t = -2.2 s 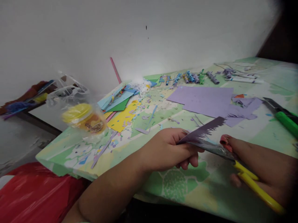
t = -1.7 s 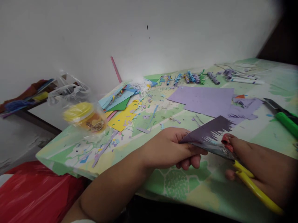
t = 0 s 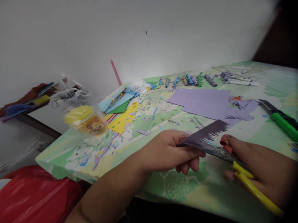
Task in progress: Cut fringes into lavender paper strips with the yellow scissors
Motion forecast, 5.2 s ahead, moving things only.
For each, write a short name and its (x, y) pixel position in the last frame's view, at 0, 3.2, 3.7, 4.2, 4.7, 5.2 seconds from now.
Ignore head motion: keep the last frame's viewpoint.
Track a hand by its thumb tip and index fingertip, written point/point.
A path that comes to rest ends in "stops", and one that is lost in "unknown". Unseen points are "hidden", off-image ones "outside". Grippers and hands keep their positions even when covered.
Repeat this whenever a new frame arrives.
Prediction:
fringed lavender paper strip: (204, 133) (214, 136) (216, 137) (211, 138) (215, 150) (200, 129)
left hand: (205, 154)/(202, 161) (196, 150)/(197, 163) (197, 150)/(195, 165) (203, 153)/(204, 162) (216, 166)/(207, 176) (199, 145)/(198, 153)

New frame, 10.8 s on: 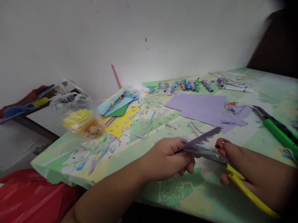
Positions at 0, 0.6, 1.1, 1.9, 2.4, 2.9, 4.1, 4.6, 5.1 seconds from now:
yellow-handled scissors: (228, 166) (229, 168) (229, 163) (227, 163) (228, 164) (225, 157) (228, 164) stops
fringed lavender paper strip: (199, 139) (203, 147) (198, 134) (196, 134) (199, 139) (193, 133) (202, 137) (203, 140) (201, 137)
left hand: (194, 155)/(193, 164) (199, 161)/(199, 166) (202, 152)/(194, 158) (199, 150)/(196, 159) (204, 156)/(199, 163) (193, 147)/(192, 156) (189, 154)/(191, 164) (189, 156)/(191, 168) (189, 154)/(190, 164)
right hand: (218, 172)/(212, 154) (217, 173)/(215, 159) (218, 171)/(211, 151) (220, 172)/(213, 158) (222, 172)/(213, 161) (215, 165)/(211, 149) (218, 173)/(210, 150) (220, 176)/(211, 153) (218, 176)/(211, 152)

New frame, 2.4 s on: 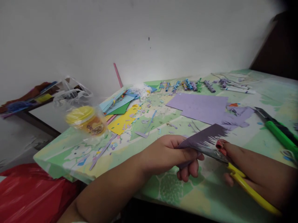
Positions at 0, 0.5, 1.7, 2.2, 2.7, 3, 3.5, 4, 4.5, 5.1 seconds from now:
yellow-handled scissors: (229, 164) (225, 157) (228, 164) (230, 165) (228, 165) (228, 166) (228, 168) (229, 169) (228, 166) (227, 164)
fringed lavender paper strip: (201, 138) (195, 132) (204, 136) (204, 139) (203, 135) (206, 139) (209, 141) (209, 141) (204, 139) (205, 135)
left hand: (206, 154)/(200, 161) (195, 145)/(193, 154) (190, 152)/(192, 162) (191, 154)/(192, 166) (191, 152)/(191, 162) (190, 153)/(193, 161) (191, 155)/(199, 165) (193, 156)/(192, 167) (197, 154)/(191, 164) (203, 151)/(198, 160)
right hand: (222, 171)/(214, 160) (215, 164)/(212, 149) (218, 173)/(211, 150) (221, 175)/(212, 153) (218, 175)/(212, 151) (217, 176)/(208, 152) (217, 178)/(209, 149) (218, 181)/(209, 153) (216, 174)/(209, 151) (215, 169)/(208, 153)

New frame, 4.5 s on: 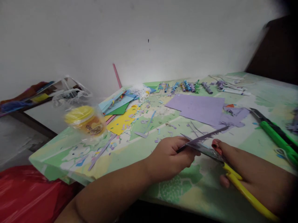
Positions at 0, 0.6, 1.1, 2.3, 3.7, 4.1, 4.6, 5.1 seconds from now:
yellow-handled scissors: (225, 165) (224, 163) (223, 159) (226, 167) (224, 164) (220, 136) (218, 90) (209, 87)
fringed lavender paper strip: (203, 138) (203, 134) (196, 127) (207, 139) (205, 138) (201, 91) hidden outside
left hand: (196, 152)/(190, 163) (202, 149)/(197, 158) (191, 141)/(190, 147) (191, 155)/(192, 165) (190, 153)/(193, 161) (191, 110)/(182, 124) unknown
right hand: (214, 172)/(207, 150) (213, 167)/(206, 152) (213, 164)/(208, 151) (216, 177)/(210, 159) (215, 175)/(204, 145) (211, 151)/(203, 139) (190, 105)/(194, 83) (190, 98)/(193, 79)

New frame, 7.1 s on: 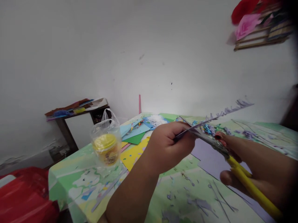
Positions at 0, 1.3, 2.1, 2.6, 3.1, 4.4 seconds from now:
yellow-handled scissors: (230, 159) (236, 160) (237, 155) (240, 155) (240, 158) (238, 161)
fringed lavender paper strip: (214, 118) (218, 119) (211, 116) (213, 114) (218, 117) (223, 118)
left hand: (194, 136)/(187, 150) (197, 140)/(199, 152) (199, 129)/(196, 143) (205, 129)/(200, 146) (205, 130)/(198, 152) (202, 133)/(194, 154)
right hand: (217, 168)/(212, 151) (219, 166)/(223, 148) (222, 160)/(220, 143) (223, 161)/(226, 143) (226, 167)/(222, 150) (225, 169)/(218, 145)

